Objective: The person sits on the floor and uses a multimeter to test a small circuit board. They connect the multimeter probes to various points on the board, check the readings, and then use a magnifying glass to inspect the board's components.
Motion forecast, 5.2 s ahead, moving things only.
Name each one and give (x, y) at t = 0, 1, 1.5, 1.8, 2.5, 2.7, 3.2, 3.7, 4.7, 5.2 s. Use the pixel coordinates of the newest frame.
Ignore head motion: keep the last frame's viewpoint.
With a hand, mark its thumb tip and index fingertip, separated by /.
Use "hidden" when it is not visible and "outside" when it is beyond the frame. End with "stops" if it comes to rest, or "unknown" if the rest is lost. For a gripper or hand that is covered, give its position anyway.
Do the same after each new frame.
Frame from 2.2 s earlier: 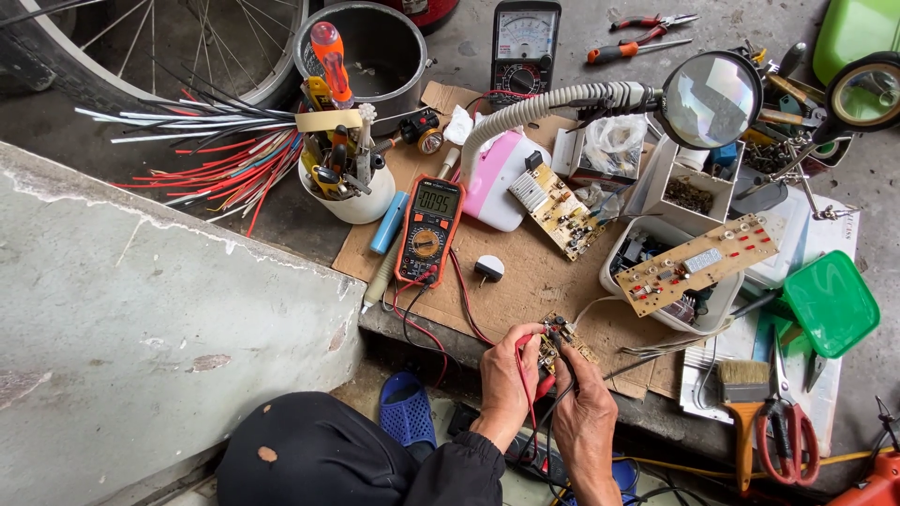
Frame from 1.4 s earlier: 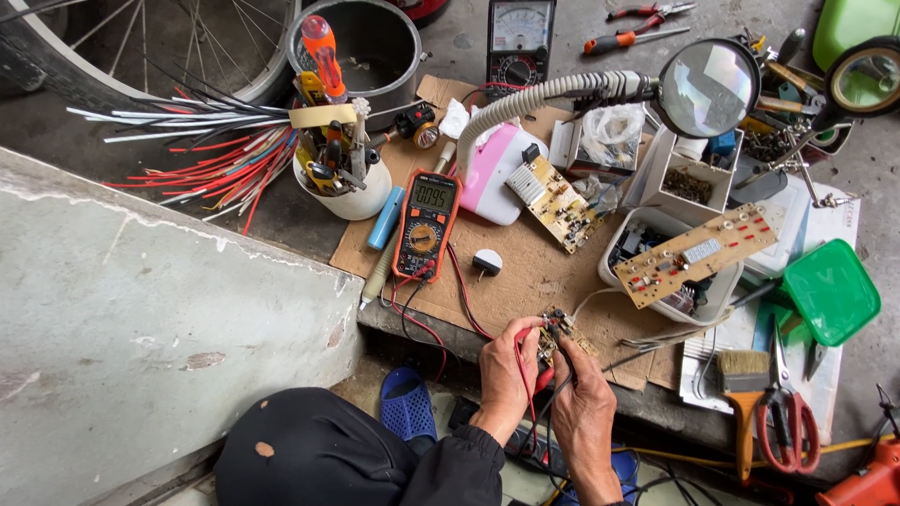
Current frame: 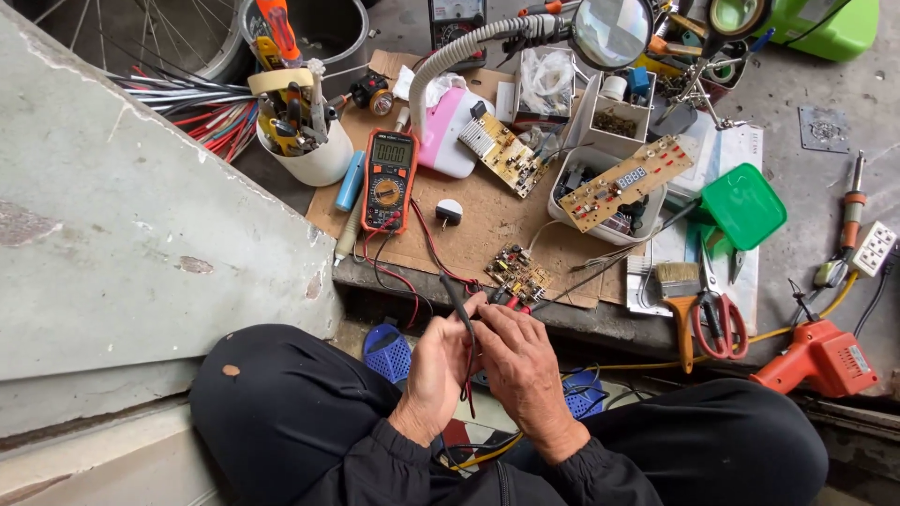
red multimeter probe: (507, 282) (543, 256) (531, 254) (530, 257) (527, 261) (526, 262) (519, 265) (517, 262) stops
black multimeter probe: (454, 295) (483, 272) (484, 265) (484, 266) (488, 266) stops
left hand: (460, 321)/(490, 294) (478, 280)/(482, 270) (481, 271)/(481, 267) stops
right hand: (482, 348)/(473, 320) (537, 268)/(541, 256) (533, 270)/(537, 258) (531, 272)/(536, 260) (528, 275)/(533, 264) (527, 278)/(530, 265) (520, 277)/(522, 267) (518, 275)/(520, 268) (513, 275)/(514, 267) (515, 288)/(515, 272)

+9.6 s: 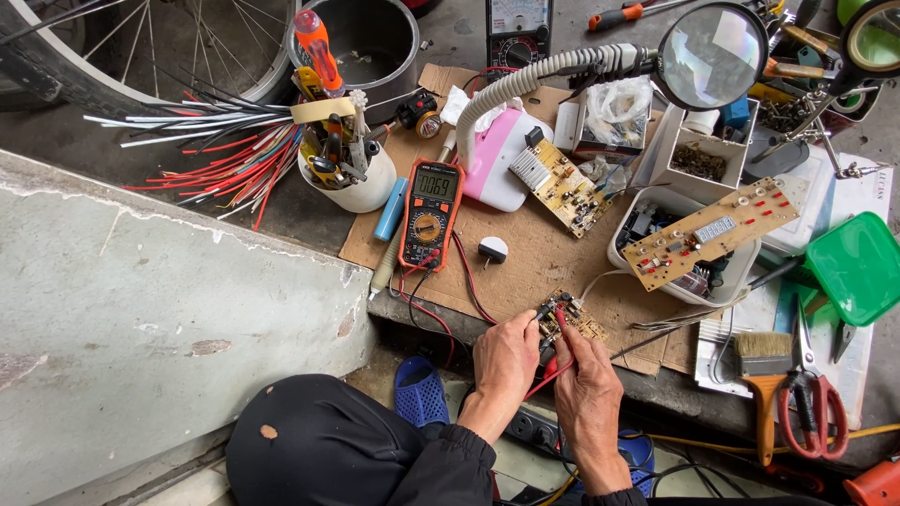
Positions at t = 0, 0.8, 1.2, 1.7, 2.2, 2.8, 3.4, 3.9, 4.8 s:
red multimeter probe: (561, 316) (585, 322) (599, 388) (559, 394) (557, 389) (615, 376) (585, 353) (582, 348) (598, 338)
black multimeter probe: (541, 312) (542, 316) (532, 316) (513, 375) (501, 370) (544, 373) (531, 363) (534, 362) (534, 343)
left hand: (532, 325)/(529, 316) (534, 323)/(532, 313) (527, 334)/(524, 313) (507, 412)/(506, 383) (502, 407)/(502, 380) (538, 400)/(540, 384) (527, 389)/(529, 373) (529, 389)/(530, 374) (528, 372)/(530, 357)
right hand: (559, 347)/(563, 326) (585, 351)/(590, 330) (594, 438)/(592, 407) (549, 449)/(549, 415) (554, 445)/(554, 411) (626, 409)/(625, 381) (588, 384)/(589, 363) (585, 377)/(586, 355) (604, 369)/(604, 347)

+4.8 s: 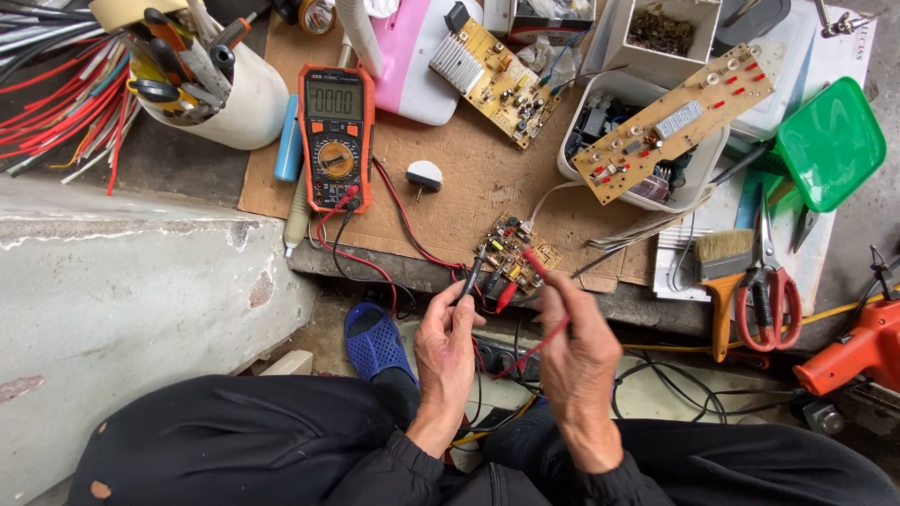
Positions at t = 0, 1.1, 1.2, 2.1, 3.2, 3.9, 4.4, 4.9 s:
red multimeter probe: (537, 264) (563, 301) (554, 298) (540, 271) (494, 271) (480, 274) stops
left hand: (467, 305)/(470, 288) (456, 300)/(461, 283) stops
right hand: (544, 298)/(544, 274) (569, 332)/(572, 309) (559, 332)/(564, 308) (538, 309)/(543, 283) (495, 320)/(500, 284) (477, 326)/(482, 293) stops

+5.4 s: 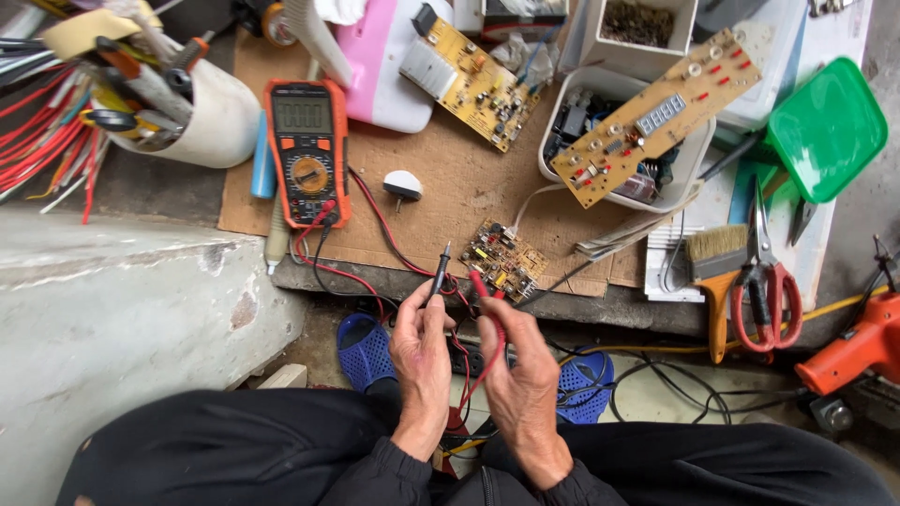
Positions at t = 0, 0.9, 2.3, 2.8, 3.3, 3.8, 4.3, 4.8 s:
red multimeter probe: (480, 285) (589, 307) (525, 261) (528, 267) (529, 270) (525, 268) (516, 268) (515, 268)
black multimeter probe: (440, 273) (448, 269) (462, 257) (458, 260) (459, 260) (461, 260) stops
left hand: (436, 304)/(439, 286) (440, 291)/(450, 267) (461, 258)/(465, 244) (465, 259)/(470, 245) (467, 258)/(472, 244) (471, 259)/(476, 247) stops
right hand: (480, 330)/(483, 302) (605, 331)/(605, 311) (535, 282)/(539, 265) (534, 289)/(538, 270) (534, 292)/(540, 273) (532, 292)/(538, 273) (523, 289)/(528, 272) (518, 289)/(522, 272)

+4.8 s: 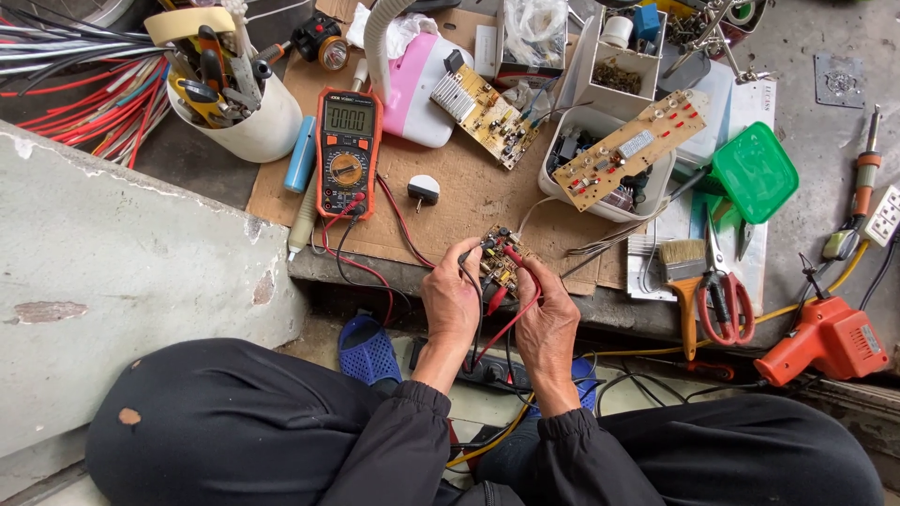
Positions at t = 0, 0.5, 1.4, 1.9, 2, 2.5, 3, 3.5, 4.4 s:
red multimeter probe: (515, 256) (511, 257) (510, 257) (511, 255) (511, 256) (509, 257) (507, 258) (510, 259) (447, 245)
black multimeter probe: (471, 252) (473, 251) (472, 251) (471, 249) (469, 249) (471, 249) (474, 248) (477, 248) (449, 259)
left hand: (477, 250)/(481, 241) (477, 250)/(481, 244) (475, 254)/(475, 244) (477, 248)/(480, 239) (475, 248)/(478, 240) (478, 247)/(481, 239) (480, 247)/(482, 239) (479, 250)/(479, 240) (447, 248)/(455, 253)
right hand: (519, 273)/(520, 261) (510, 273)/(511, 257) (513, 281)/(513, 262) (512, 272)/(514, 260) (512, 271)/(514, 259) (511, 271)/(513, 259) (511, 273)/(513, 261) (514, 284)/(511, 260) (460, 302)/(453, 263)

